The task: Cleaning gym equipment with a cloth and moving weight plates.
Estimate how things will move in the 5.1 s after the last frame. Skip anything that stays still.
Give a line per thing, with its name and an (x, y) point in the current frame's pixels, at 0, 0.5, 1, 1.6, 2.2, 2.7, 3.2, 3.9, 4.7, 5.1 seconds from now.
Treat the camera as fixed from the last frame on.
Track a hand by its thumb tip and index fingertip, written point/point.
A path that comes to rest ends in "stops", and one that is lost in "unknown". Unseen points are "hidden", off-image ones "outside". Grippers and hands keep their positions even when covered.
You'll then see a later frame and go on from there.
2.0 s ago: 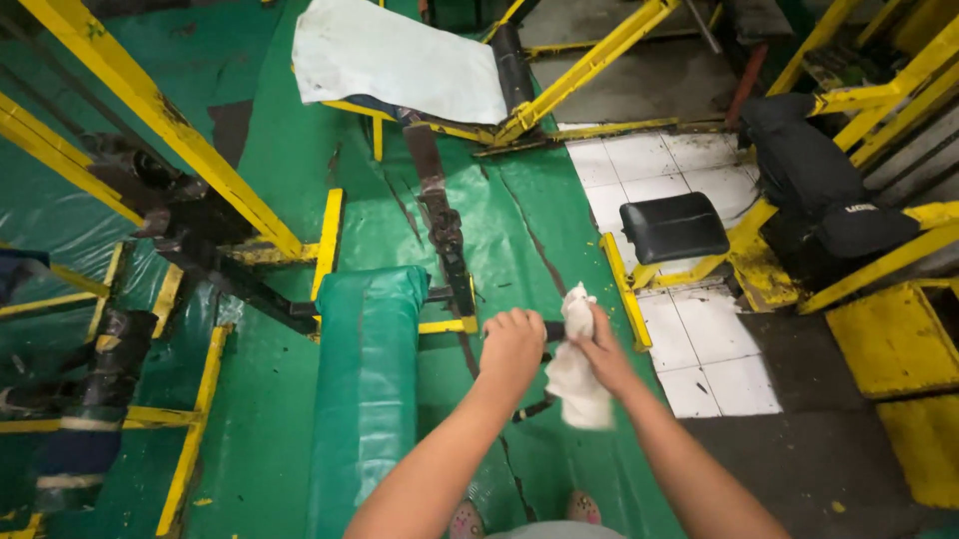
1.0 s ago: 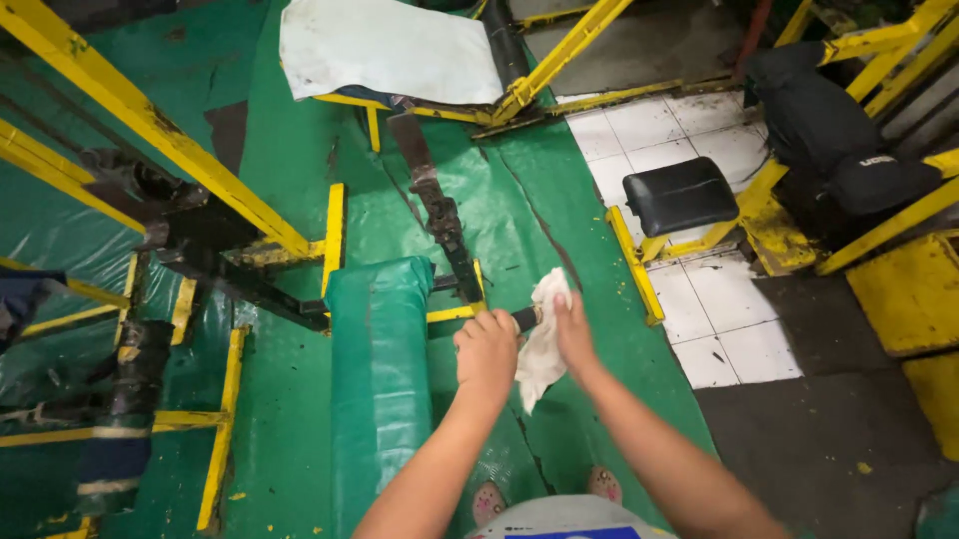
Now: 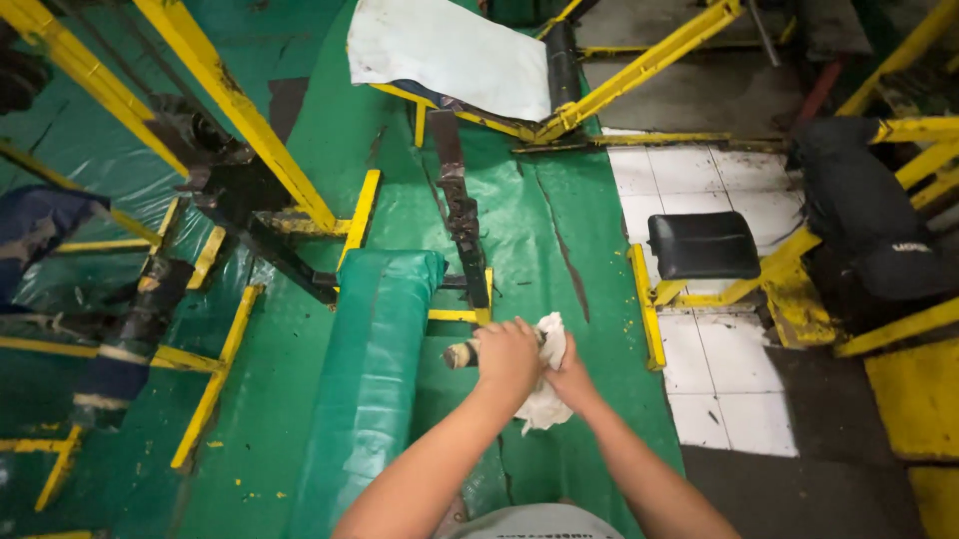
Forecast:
white cleaning cloth: (547, 382) (564, 417) (547, 418) (487, 415) (490, 411) (496, 389) (470, 381) (486, 407) (490, 447) (512, 477)
black bent bar with tape wraps: (502, 356) (526, 393) (501, 403) (431, 407) (433, 394) (450, 362) (432, 363) (446, 389) (436, 397) (470, 429)
left hand: (538, 356)/(514, 322) (539, 379)/(532, 376) (510, 389)/(506, 385) (445, 396)/(438, 389) (437, 374)/(434, 375) (456, 347)/(452, 349) (438, 350)/(429, 350) (451, 376)/(446, 376) (463, 406)/(457, 389) (468, 424)/(476, 408)
right hand: (539, 365)/(555, 329) (545, 397)/(560, 354) (524, 409)/(531, 364) (467, 409)/(474, 373) (473, 406)/(482, 366) (479, 387)/(494, 345) (457, 383)/(472, 339) (466, 396)/(480, 359) (468, 407)/(474, 383) (483, 429)/(494, 399)

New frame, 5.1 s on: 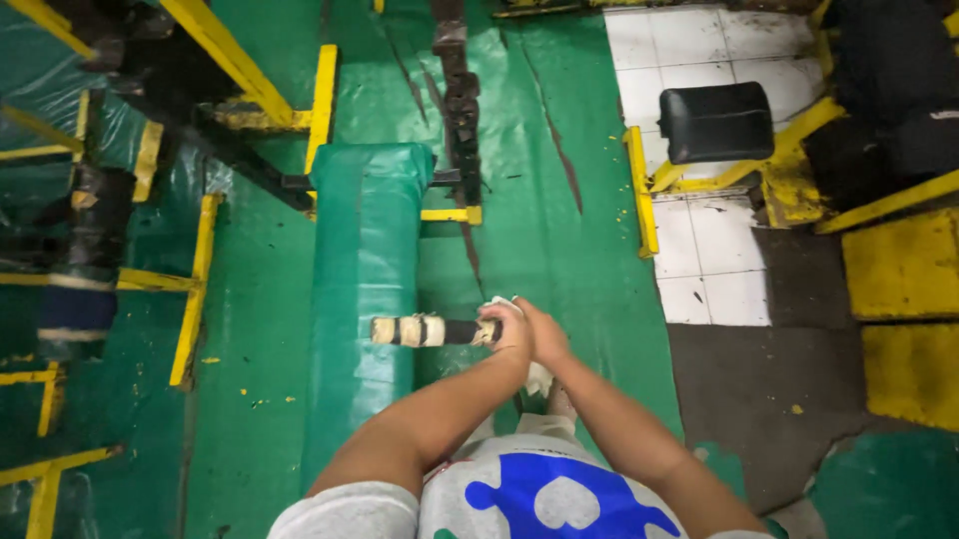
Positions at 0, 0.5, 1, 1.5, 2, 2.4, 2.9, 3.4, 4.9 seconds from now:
white cleaning cloth: (536, 374) (574, 371) (491, 332) (451, 318) (459, 293) (448, 284) (577, 178) (575, 154) outside
black bent bar with tape wraps: (487, 331) (465, 324) (403, 312) (323, 354) (392, 340) (410, 317) (417, 300) (426, 272) (306, 197)
left hand: (483, 326)/(489, 309) (470, 334)/(465, 326) (398, 332)/(398, 325) (285, 393)/(276, 360) (384, 369)/(370, 353) (386, 367)/(374, 351) (389, 360)/(375, 344) (398, 342)/(378, 327) (345, 114)/(324, 102)
right hand: (504, 332)/(512, 301) (559, 370)/(576, 340) (478, 350)/(488, 307) (407, 351)/(399, 318) (408, 344)/(395, 330) (429, 328)/(401, 295) (574, 177)/(596, 154) (580, 118)/(561, 117) outside

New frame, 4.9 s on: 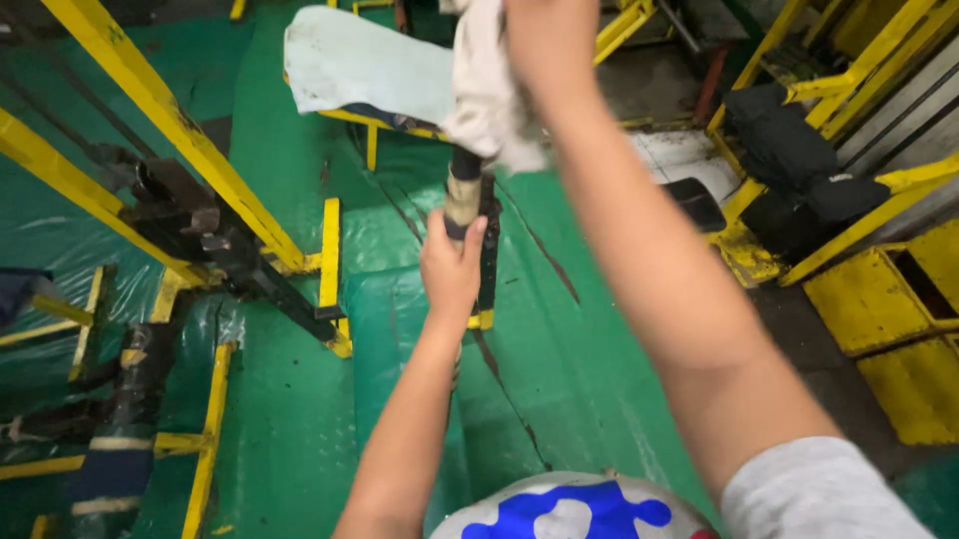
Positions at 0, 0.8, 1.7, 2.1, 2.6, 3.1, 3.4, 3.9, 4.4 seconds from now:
white cleaning cloth: (487, 90) (541, 40) (640, 144) (702, 234) (693, 277) (677, 211) (689, 204) stops
black bent bar with tape wraps: (456, 284) (451, 269) (641, 216) (615, 265) (591, 251) (605, 239) (625, 239) (584, 261) (494, 282)
left hand: (483, 220)/(457, 217) (477, 229)/(461, 225) (632, 214)/(603, 213) (641, 259)/(613, 253) (616, 243)/(593, 255) (642, 224)/(618, 241) (666, 218)/(645, 244) (658, 217)/(633, 248) (611, 258)/(582, 266)
right hand: outside (486, 5)/outside (700, 149)/(693, 123) (759, 197)/(752, 170) (708, 205)/(717, 200) (683, 159)/(675, 142) (689, 182)/(688, 179) (686, 215)/(684, 210) (656, 254)/(652, 247)

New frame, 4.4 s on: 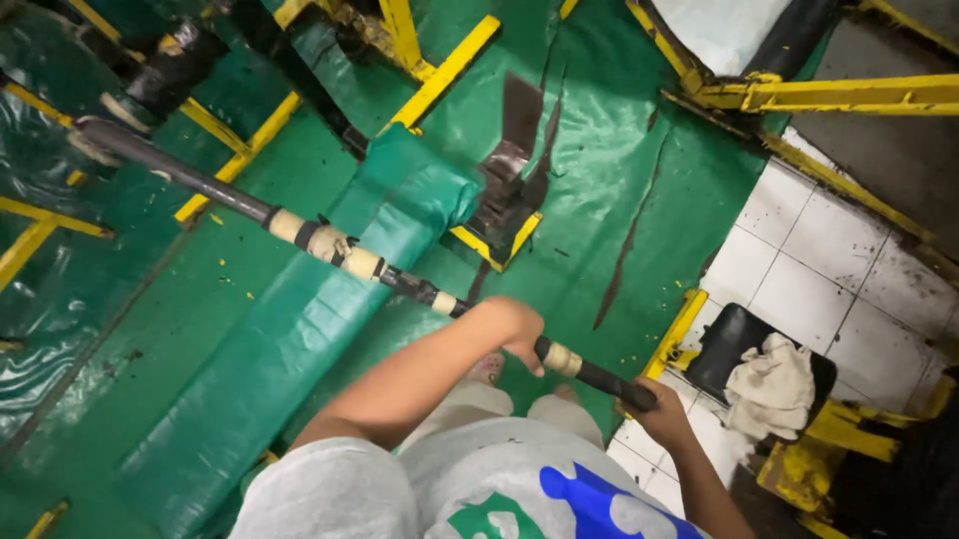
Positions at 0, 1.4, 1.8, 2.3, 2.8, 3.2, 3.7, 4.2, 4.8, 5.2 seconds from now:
black bent bar with tape wraps: (405, 283) (355, 247) (366, 193) (408, 82) (421, 92) (422, 104) (390, 99) stops
left hand: (535, 379)/(517, 349) (293, 274)/(266, 229) (291, 186)/(271, 157) (323, 43)/(312, 28) (362, 55)/(355, 44) (363, 68)/(358, 42) (418, 249)/(450, 184) (568, 397)/(607, 360) (639, 419)/(674, 389) (725, 381)/(757, 331)
right hand: (620, 408)/(627, 397) (436, 356)/(452, 350) (430, 296)/(443, 288) (499, 188)/(509, 152) (536, 206)/(540, 170) (525, 214)/(540, 169) (468, 232)/(506, 168) (622, 416)/(691, 389) (689, 517)/(734, 505) (752, 400)/(783, 363)

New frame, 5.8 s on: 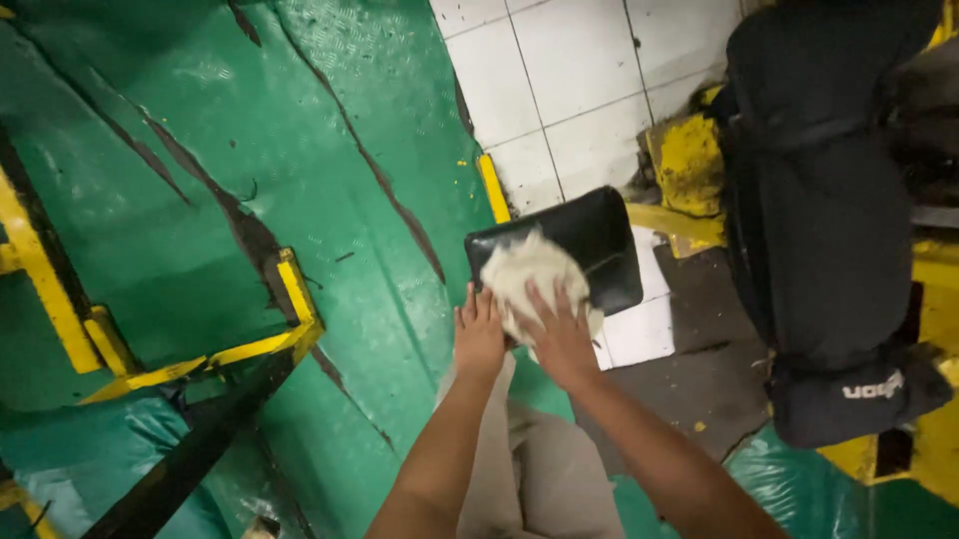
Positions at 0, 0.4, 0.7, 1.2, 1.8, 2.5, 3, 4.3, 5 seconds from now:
white cleaning cloth: (533, 281) (579, 214) (542, 286) (531, 249) (432, 448) outside outside (107, 518) (32, 434)
left hand: (507, 331)/(496, 287) (517, 346)/(486, 273) (530, 357)/(482, 316) (529, 350)/(491, 306) (409, 492)/(413, 463) outside outside outside (19, 492)/outside
right hand: (535, 341)/(513, 311) (562, 255)/(554, 217) (570, 337)/(546, 333) (545, 307)/(509, 297) (460, 526)/(432, 529) outside outside outside (7, 471)/outside

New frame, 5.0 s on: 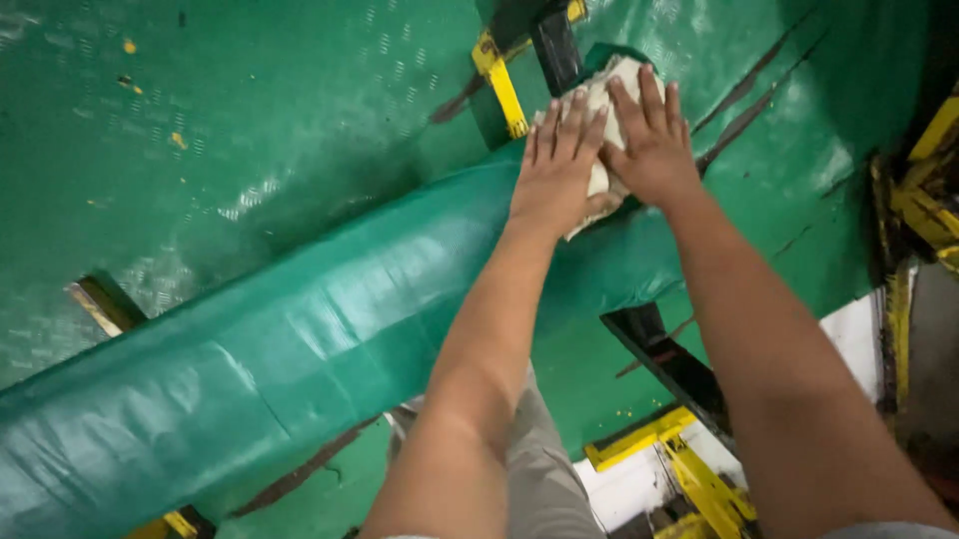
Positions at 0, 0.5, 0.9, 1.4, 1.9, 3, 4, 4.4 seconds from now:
white cleaning cloth: (607, 135) (634, 268) (445, 290) (309, 260) (304, 347) outside (223, 398) (400, 321)
left hand: (609, 200)/(597, 107) (597, 315)/(616, 275) (453, 369)/(422, 317) (325, 318)/(257, 273) (337, 391)/(272, 377) outside (302, 425)/(221, 430) (433, 386)/(374, 359)
right hand: (598, 142)/(614, 75) (614, 298)/(646, 256) (432, 333)/(422, 276) (312, 287)/(289, 228) (338, 369)/(282, 339) outside (255, 440)/(184, 423) (424, 358)/(386, 316)

